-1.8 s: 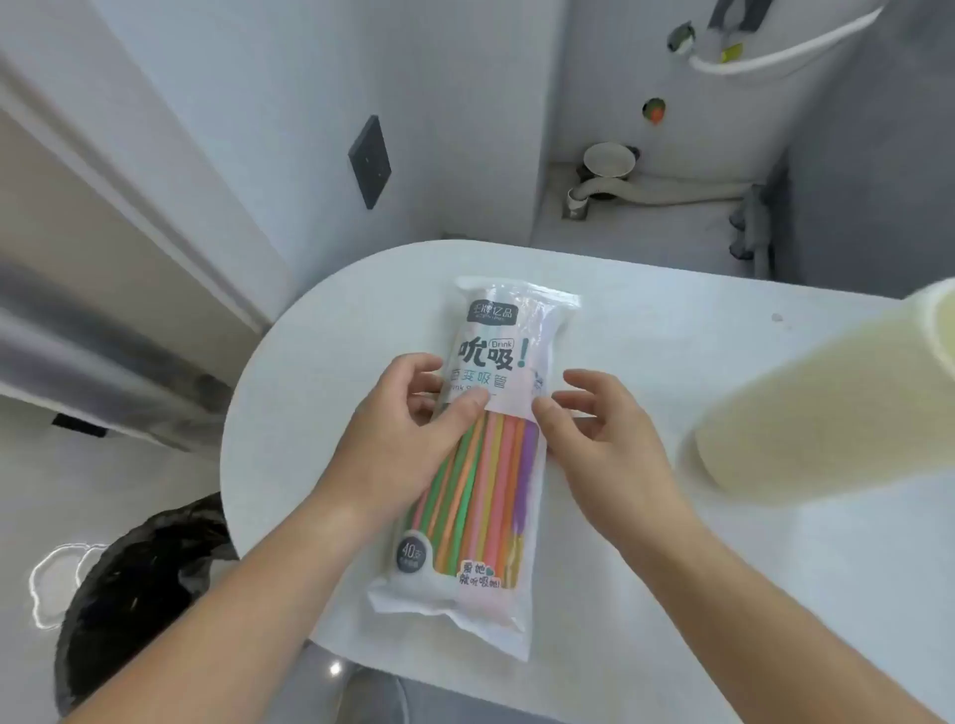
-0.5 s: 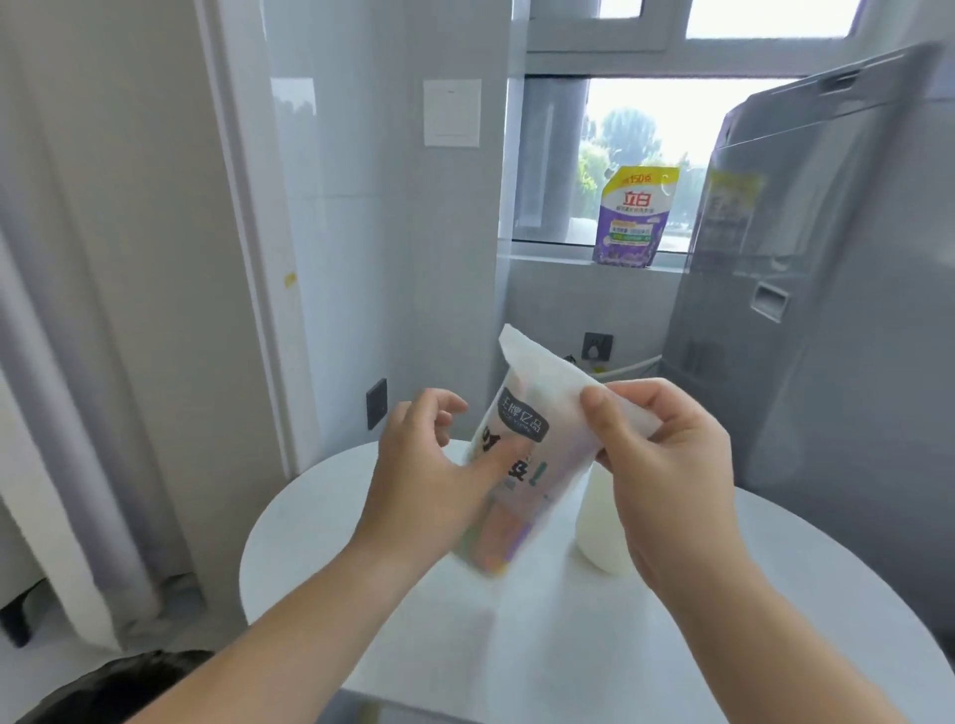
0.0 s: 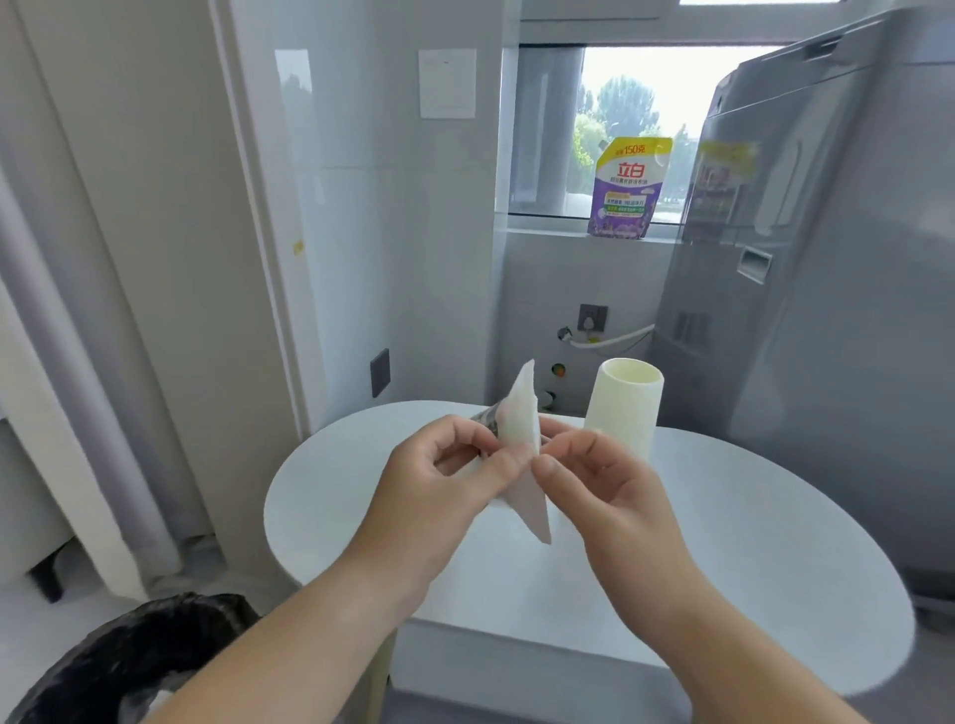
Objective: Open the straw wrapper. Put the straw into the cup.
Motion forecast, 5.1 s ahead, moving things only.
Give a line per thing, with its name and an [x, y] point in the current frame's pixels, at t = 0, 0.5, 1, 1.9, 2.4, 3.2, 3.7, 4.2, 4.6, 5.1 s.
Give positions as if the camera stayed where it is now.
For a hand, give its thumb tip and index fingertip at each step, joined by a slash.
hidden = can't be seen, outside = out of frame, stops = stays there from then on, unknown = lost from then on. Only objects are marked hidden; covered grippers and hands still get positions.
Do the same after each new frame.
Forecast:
plastic packet of colorful straws: [515, 440] [500, 458] [499, 463] [495, 470] [501, 470] [513, 472] [477, 436] [501, 365] [450, 403] [436, 415]
left hand: [530, 449]/[502, 464] [512, 460]/[490, 469] [505, 460]/[489, 473] [518, 474]/[492, 477] [507, 468]/[517, 473] [494, 465]/[490, 469] [474, 411]/[541, 439] [602, 447]/[571, 398] [523, 417]/[525, 412] [508, 420]/[511, 414]
right hand: [537, 463]/[533, 477] [520, 475]/[515, 487] [518, 474]/[512, 484] [511, 478]/[501, 498] [515, 484]/[516, 504] [555, 451]/[527, 434] [597, 452]/[570, 442] [634, 487]/[585, 476] [627, 461]/[596, 475] [595, 461]/[601, 451]

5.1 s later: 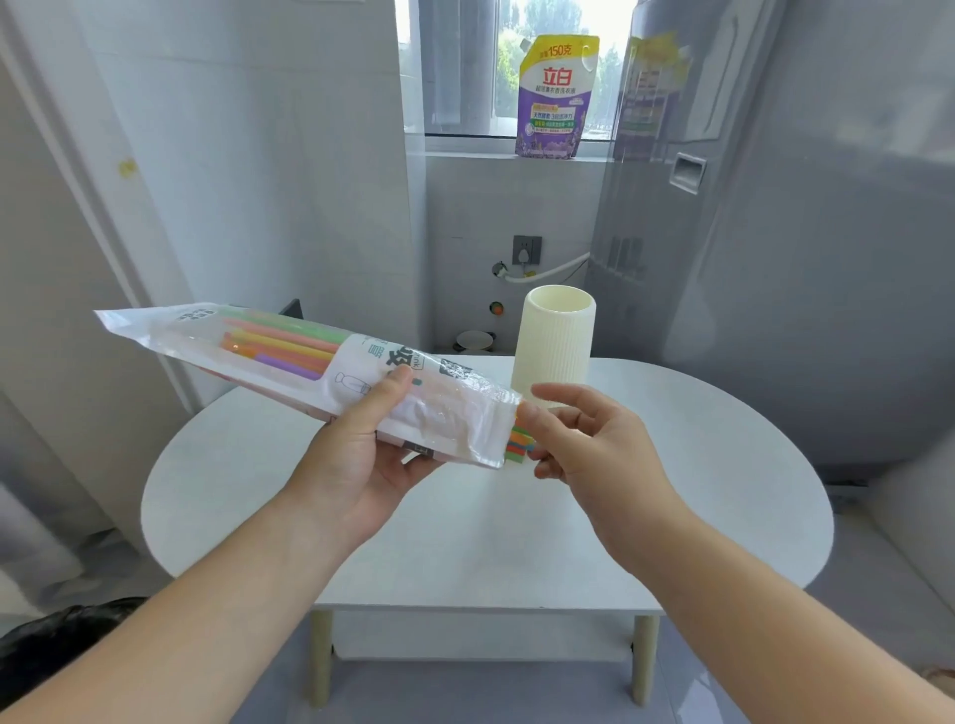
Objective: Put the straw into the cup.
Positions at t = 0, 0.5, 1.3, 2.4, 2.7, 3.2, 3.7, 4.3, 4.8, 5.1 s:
plastic packet of colorful straws: [324, 373] [314, 382] [287, 394] [291, 402] [288, 404] [281, 402] [249, 406] [302, 401] [321, 401] [318, 402]
bunch of mostly orange and green straws: hidden [396, 391] [463, 393] [509, 374] [519, 365] [555, 338] [637, 283] [726, 202] [581, 265] [560, 289]
left hand: [416, 370]/[421, 362] [404, 375]/[413, 367] [380, 367]/[386, 361] [376, 366]/[389, 360] [371, 365]/[381, 363] [355, 362]/[373, 362] [320, 355]/[341, 356] [377, 364]/[390, 363] [395, 369]/[400, 365] [392, 369]/[398, 364]
right hand: [520, 408]/[528, 395] [524, 415]/[521, 417] [543, 399]/[555, 370] [569, 343]/[535, 356] [557, 332]/[546, 344] [574, 308]/[554, 325] [667, 247]/[646, 275] [725, 167]/[711, 202] [567, 227]/[581, 260] [575, 246]/[608, 237]

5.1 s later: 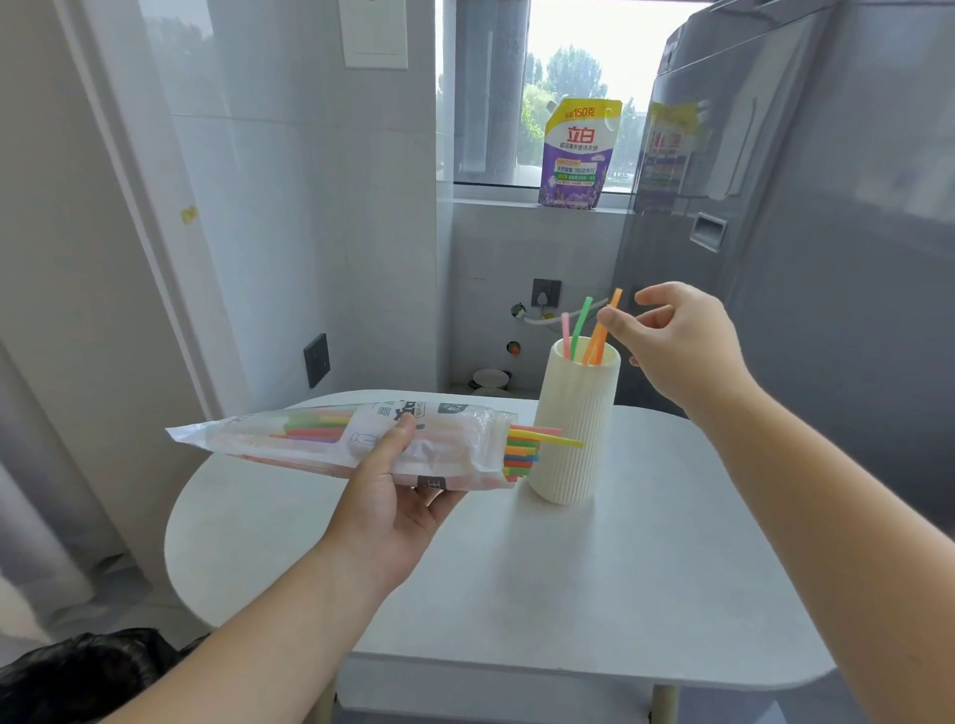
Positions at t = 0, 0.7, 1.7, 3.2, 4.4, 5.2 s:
plastic packet of colorful straws: [349, 443] [341, 438] [324, 433] [321, 443] [342, 447] [393, 445]
bunch of yellow, pink and green straws: hidden [425, 435] [437, 436] [514, 428] [757, 274] [685, 296]
left hand: [422, 414]/[427, 409] [427, 416]/[433, 406] [413, 414]/[418, 404] [406, 417]/[413, 409] [418, 425]/[419, 415] [470, 430]/[470, 421]
right hand: [603, 303]/[634, 295] [542, 439]/[536, 458] [563, 454]/[555, 438] [567, 410]/[550, 409] [788, 214]/[782, 254] [701, 245]/[699, 287]

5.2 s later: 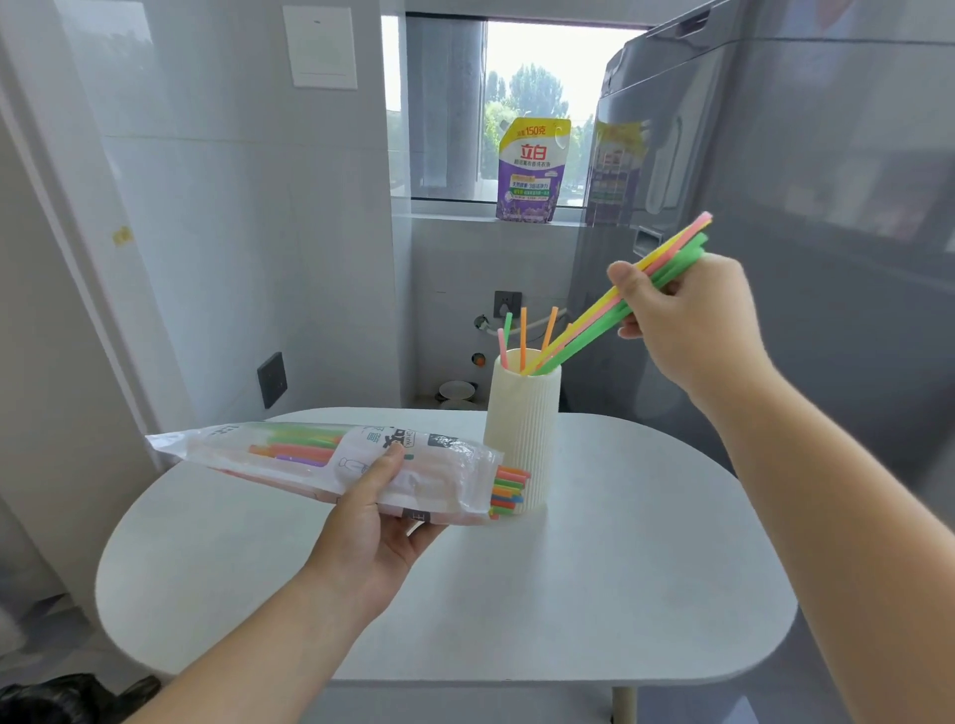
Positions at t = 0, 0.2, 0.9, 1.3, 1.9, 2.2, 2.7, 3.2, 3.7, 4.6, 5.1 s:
plastic packet of colorful straws: [334, 464] [341, 462] [333, 451] [331, 442] [327, 450] [318, 451] [311, 454] [303, 455] [305, 454] [284, 457] [278, 457]
bunch of yellow, pink and green straws: [612, 307] [580, 317] [531, 354] stops
bunch of mostly pink straws: hidden hidden hidden [416, 449] [427, 451] [439, 451] [442, 452] [460, 447] [485, 442] [584, 397] [608, 381]
left hand: [412, 445]/[415, 435] [416, 444]/[419, 436] [410, 429]/[419, 421] [409, 433]/[416, 418] [410, 435]/[417, 421] [403, 433]/[412, 421] [397, 429]/[401, 420] [391, 429]/[397, 417] [393, 425]/[398, 414] [365, 424]/[375, 417] [362, 425]/[365, 418]
right hand: [619, 259]/[622, 299] [575, 271]/[594, 307] [563, 391]/[561, 422] [524, 464]/[525, 470] [541, 458]/[537, 469] [563, 456]/[562, 461] [549, 450]/[553, 447] [562, 441]/[562, 444] [563, 422]/[563, 425] [616, 361]/[598, 378] [648, 342]/[630, 361]

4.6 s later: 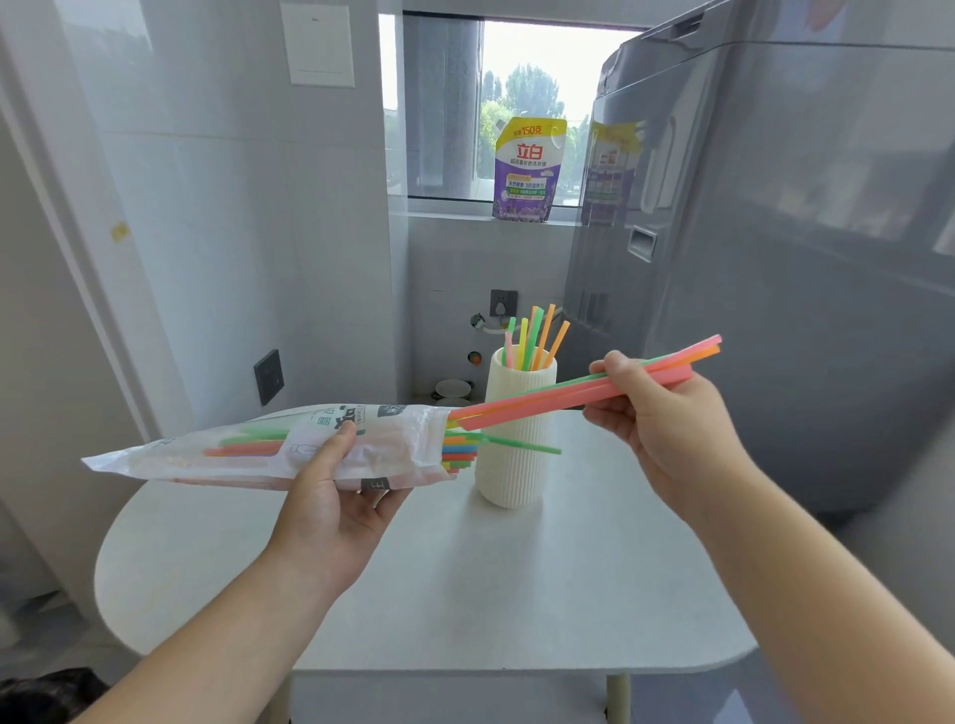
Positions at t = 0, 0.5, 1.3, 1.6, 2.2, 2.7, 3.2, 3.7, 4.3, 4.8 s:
plastic packet of colorful straws: [284, 451] [277, 450] [267, 454] [276, 449] [259, 450] [248, 453] [254, 456] [262, 454] [261, 453] [269, 440]
bunch of mostly pink straws: [579, 391] [602, 376] [652, 354] [606, 380] [635, 369] [708, 345] [665, 320] [576, 299] [530, 351] [530, 351]
left hand: [363, 418]/[373, 412] [360, 420]/[362, 413] [353, 421]/[356, 416] [363, 416]/[367, 412] [361, 427]/[350, 417] [355, 428]/[342, 424] [359, 434]/[345, 423] [361, 435]/[344, 420] [360, 434]/[342, 420] [374, 428]/[360, 410]
right hand: [610, 356]/[593, 373] [641, 337]/[624, 356] [697, 313]/[676, 332] [648, 342]/[630, 360] [675, 327]/[656, 346] [753, 308]/[741, 322] [686, 281]/[671, 296] [571, 260]/[578, 284] [544, 248]/[560, 256] [532, 414]/[523, 436]

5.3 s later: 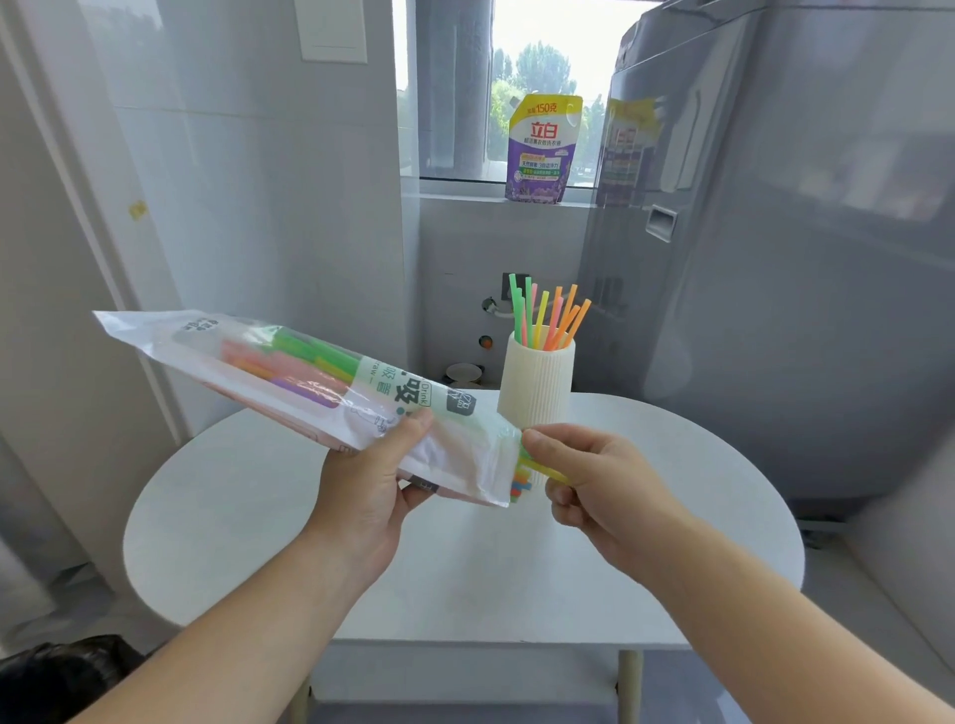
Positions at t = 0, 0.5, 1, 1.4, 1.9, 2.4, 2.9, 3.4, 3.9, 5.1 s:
plastic packet of colorful straws: [321, 393] [311, 390] [302, 390] [298, 391] [299, 392] [285, 422] [309, 424] [283, 433] [290, 430] [327, 428]
bunch of green and yellow straws: [448, 415] [448, 427] [448, 422] [450, 417] [455, 424] [458, 413] [491, 417] [580, 374] [717, 287] [546, 311]
left hand: [428, 413]/[412, 388] [422, 410]/[407, 383] [416, 411]/[403, 382] [413, 408]/[400, 382] [412, 407]/[399, 385] [393, 404]/[384, 392] [409, 409]/[400, 395] [382, 407]/[375, 399] [388, 408]/[384, 403] [414, 419]/[406, 406]
right hand: [523, 443]/[513, 450] [545, 444]/[540, 449] [547, 447]/[544, 446] [540, 458]/[538, 453] [553, 467]/[559, 458] [563, 417]/[552, 427] [543, 400]/[524, 399] [630, 337]/[611, 361] [750, 244]/[731, 271] [523, 275]/[556, 296]

